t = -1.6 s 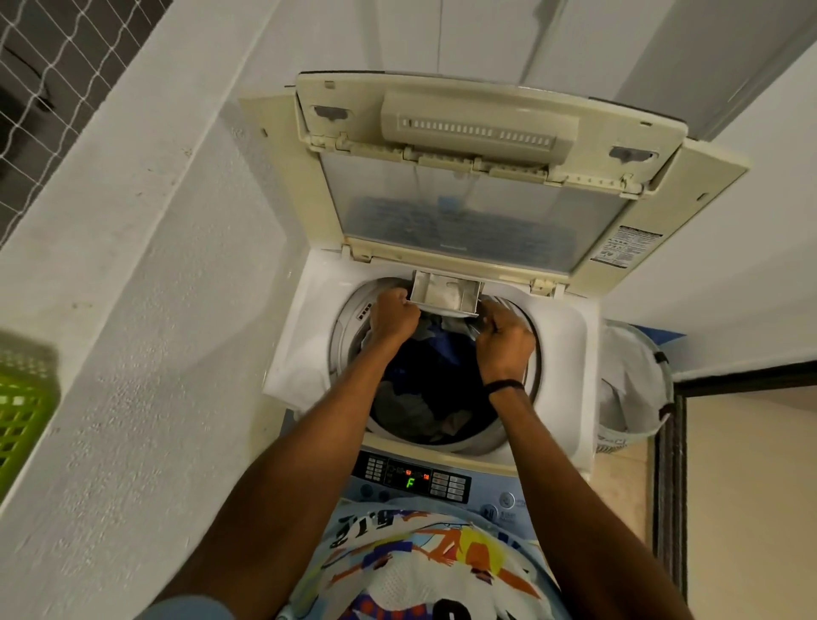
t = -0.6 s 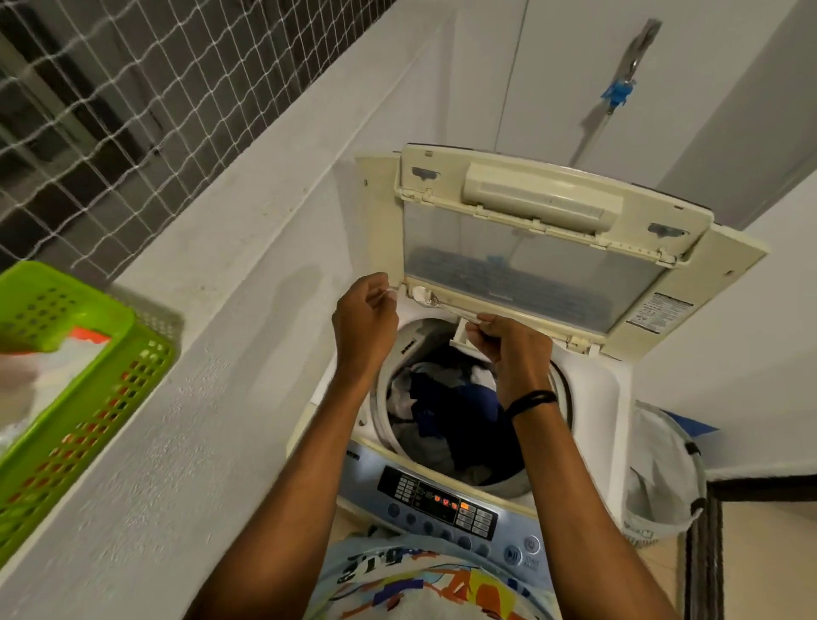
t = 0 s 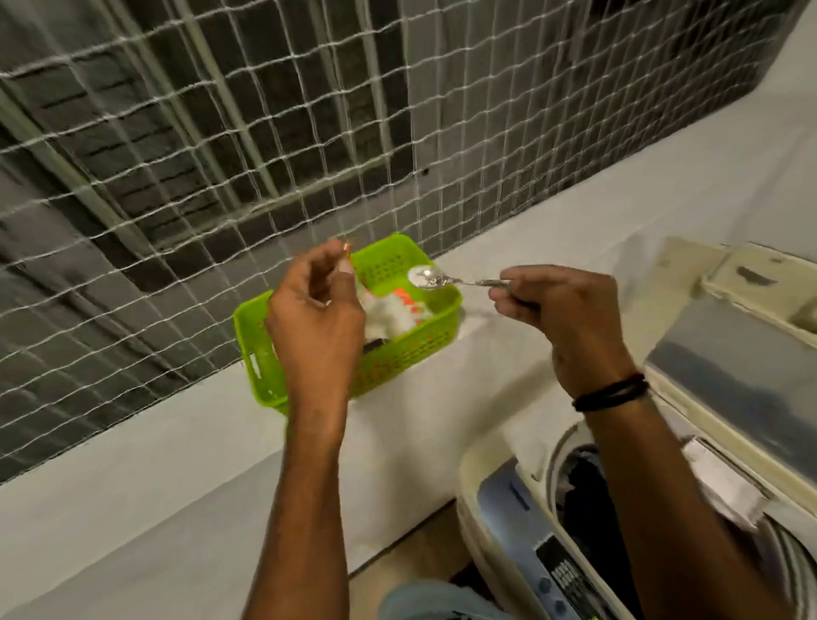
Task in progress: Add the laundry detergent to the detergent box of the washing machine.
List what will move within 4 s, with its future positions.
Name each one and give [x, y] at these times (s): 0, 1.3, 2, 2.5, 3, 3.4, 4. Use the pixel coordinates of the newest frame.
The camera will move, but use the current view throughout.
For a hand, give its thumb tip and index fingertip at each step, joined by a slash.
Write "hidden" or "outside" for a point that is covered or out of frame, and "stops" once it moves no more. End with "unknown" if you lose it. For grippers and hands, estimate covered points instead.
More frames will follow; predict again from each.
metal spoon: [462, 281] [396, 292] [534, 315] [737, 421] [763, 500] [754, 489] [732, 424]
white and orange detergent packet: [387, 314] [372, 322] [334, 314] stops
left hand: [342, 264]/[341, 247] [308, 314]/[300, 282] [449, 284]/[460, 261] [644, 368]/[662, 354] [683, 458]/[693, 461] [683, 462]/[691, 466] [660, 383]/[671, 370]
right hand: [516, 291]/[504, 281] [438, 275]/[428, 278] [598, 336]/[580, 326] [795, 473]/[787, 456] [768, 520]/[759, 504] [763, 515]/[756, 501] [774, 462]/[773, 456]

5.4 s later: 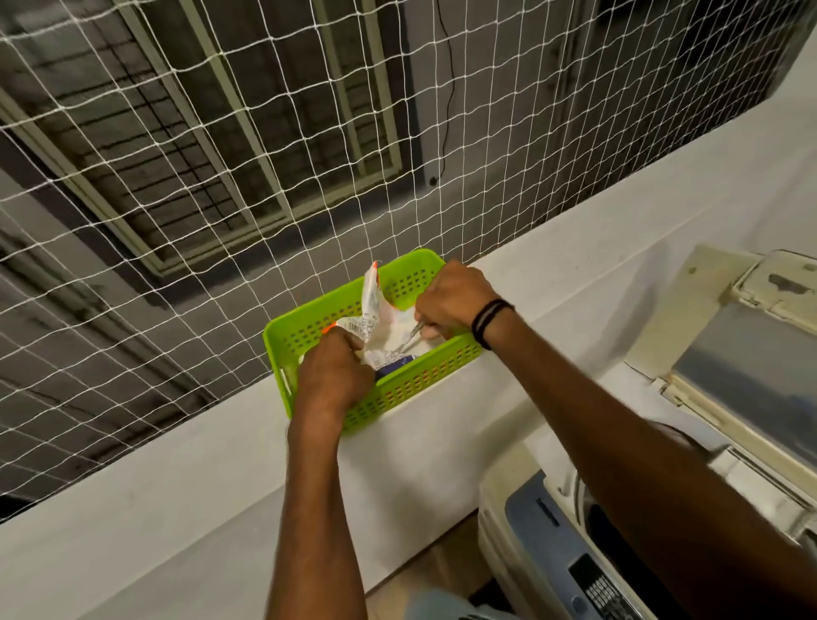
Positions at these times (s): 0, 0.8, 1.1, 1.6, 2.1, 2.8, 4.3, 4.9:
metal spoon: [412, 337] [433, 313] [486, 319] [746, 432] [811, 518] [753, 423] [412, 321] [415, 331]
white and orange detergent packet: [383, 335] [410, 329] [410, 329] [410, 329] [410, 329] [410, 329] [389, 341] [387, 339]
left hand: [371, 368]/[361, 347] [341, 309]/[342, 296] [406, 282]/[405, 269] [655, 361]/[659, 354] [719, 469]/[737, 474] [693, 392]/[701, 375] [359, 311]/[375, 322] [362, 297]/[370, 307]
right hand: [422, 308]/[431, 318] [489, 304]/[474, 303] [557, 325]/[541, 320] [811, 472]/[809, 458] outside/[809, 530] [805, 467]/[799, 457] [433, 299]/[434, 302] [434, 306]/[442, 310]

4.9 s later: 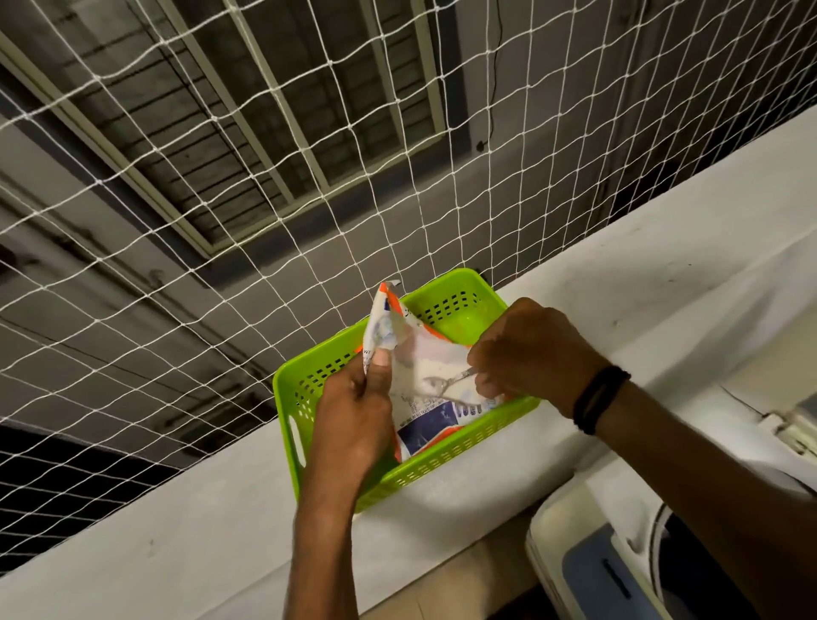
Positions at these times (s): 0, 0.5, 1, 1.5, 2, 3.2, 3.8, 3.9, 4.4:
metal spoon: [456, 380] [449, 393] [460, 378] [626, 391] outside outside outside outside outside
white and orange detergent packet: [421, 381] [423, 385] [429, 389] [465, 356] stops
left hand: [387, 345]/[400, 347] [394, 362]/[400, 346] [399, 375]/[366, 347] [472, 346]/[462, 319] outside outside outside outside [771, 518]/[773, 500]
right hand: [481, 349]/[491, 351] [462, 370]/[466, 373] [532, 370]/[518, 372] [718, 418]/[683, 402] outside outside outside outside outside

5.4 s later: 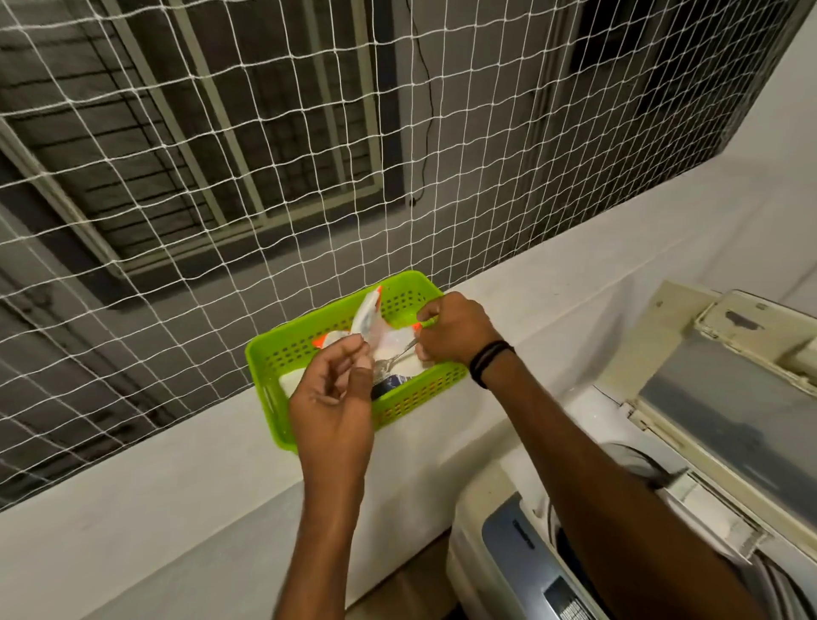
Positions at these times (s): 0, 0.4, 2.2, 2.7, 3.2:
metal spoon: [400, 357] [441, 352] hidden hidden hidden
left hand: [366, 358]/[361, 338] [418, 337]/[418, 320] [692, 506]/[701, 502] [685, 488]/[684, 503] [706, 487]/[688, 500]
right hand: [421, 340]/[424, 330] [460, 314]/[463, 317] [741, 530]/[743, 524] [741, 529]/[754, 525] [738, 515]/[743, 515]

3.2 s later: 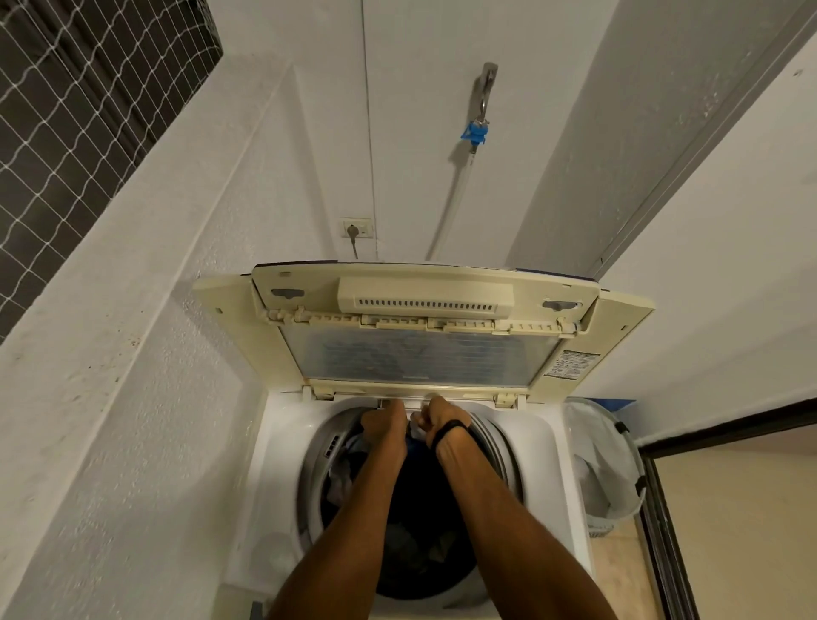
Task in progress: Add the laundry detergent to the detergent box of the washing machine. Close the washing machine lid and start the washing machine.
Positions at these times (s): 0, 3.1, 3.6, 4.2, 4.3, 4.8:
folding washing machine lid: [421, 339] [421, 339] [421, 339] [421, 339] [421, 339] [423, 373]
left hand: [399, 402]/[399, 416] [401, 411]/[401, 408] [405, 428]/[405, 442] [346, 258]/[346, 245] [371, 222]/[360, 214] [377, 363]/[360, 362]
right hand: [426, 406]/[427, 405] [425, 405]/[425, 412] [419, 438]/[421, 441] [406, 300]/[405, 312] [430, 229]/[435, 251] [433, 350]/[461, 390]

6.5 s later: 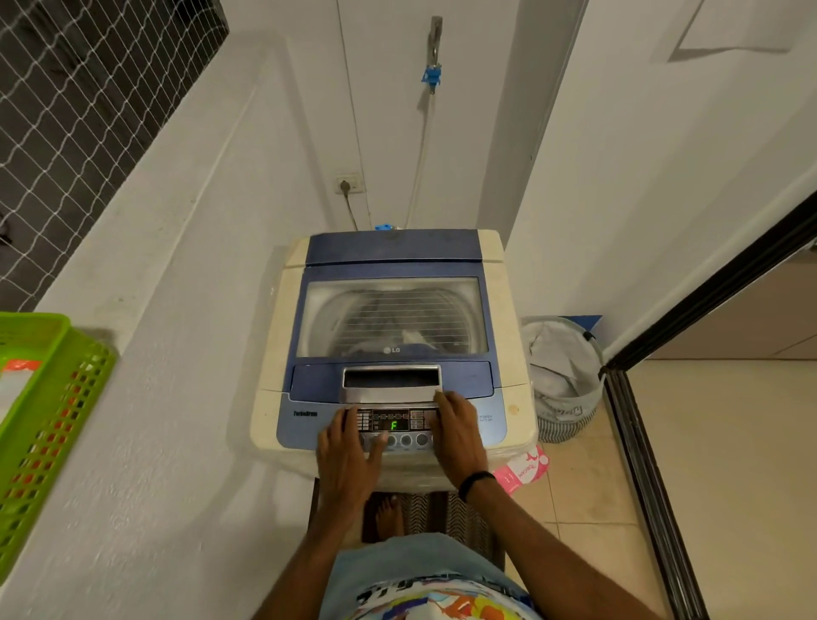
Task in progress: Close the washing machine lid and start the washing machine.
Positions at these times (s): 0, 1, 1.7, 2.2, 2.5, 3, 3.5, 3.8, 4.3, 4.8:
left hand: [385, 431]/[355, 412] [418, 463]/[394, 395] [413, 458]/[394, 396] [381, 463]/[351, 400] [375, 463]/[345, 401] [375, 464]/[347, 403] [375, 465]/[346, 404] [374, 465]/[346, 403] [376, 465]/[347, 401] [379, 458]/[345, 398]
right hand: [433, 422]/[435, 400] [461, 466]/[466, 423] [441, 466]/[440, 431] [454, 461]/[458, 422] [459, 473]/[468, 425] [460, 472]/[469, 426] [459, 469]/[468, 425] [459, 467]/[467, 425] [466, 450]/[458, 425] [450, 449]/[450, 429]

